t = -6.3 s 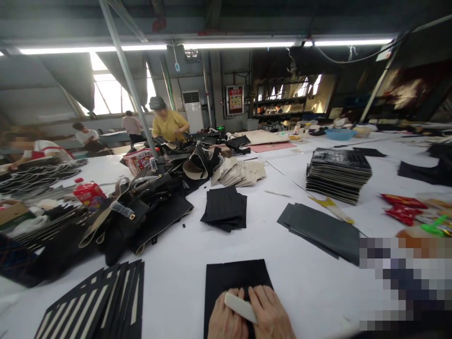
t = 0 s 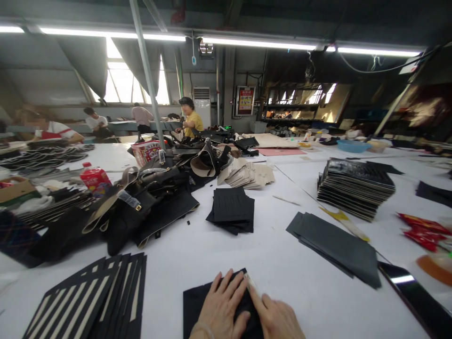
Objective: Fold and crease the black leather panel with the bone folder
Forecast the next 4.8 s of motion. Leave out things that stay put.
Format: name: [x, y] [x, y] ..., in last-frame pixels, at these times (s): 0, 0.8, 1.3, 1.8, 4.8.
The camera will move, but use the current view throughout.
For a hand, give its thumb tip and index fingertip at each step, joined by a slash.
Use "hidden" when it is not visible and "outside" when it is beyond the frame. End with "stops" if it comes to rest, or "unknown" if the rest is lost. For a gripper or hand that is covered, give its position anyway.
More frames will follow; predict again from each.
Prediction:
black leather panel: [220, 309] [211, 310] [212, 311] [206, 308] [220, 299]
white bone folder: [253, 290] [256, 285] [251, 292] [247, 302] [234, 274]
left hand: [247, 317]/[249, 279] [235, 297]/[236, 274] [224, 310]/[223, 278] [209, 287]/[208, 264] [231, 290]/[225, 266]
right hand: [268, 314]/[246, 287] [262, 298]/[251, 276] [257, 304]/[247, 283] [253, 311]/[241, 287] [245, 289]/[230, 263]

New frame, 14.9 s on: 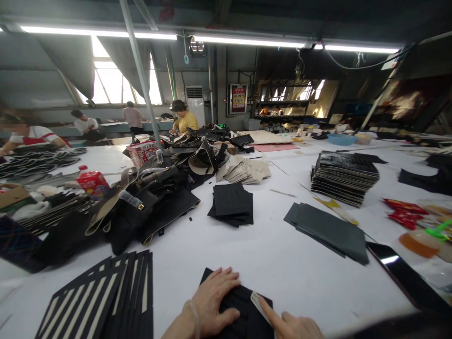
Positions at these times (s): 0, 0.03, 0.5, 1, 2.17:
black leather panel: [237, 309] [236, 309] [237, 309] [225, 301] [228, 280]
white bone folder: [261, 307] [260, 307] [253, 293] [277, 279] hidden
left hand: [237, 318]/[242, 285] [236, 319]/[241, 283] [237, 319]/[244, 278] [222, 282]/[220, 263] [239, 299]/[237, 269]
right hand: [286, 324]/[259, 297] [286, 324]/[259, 297] [276, 308]/[252, 288] [285, 286]/[275, 266] unknown

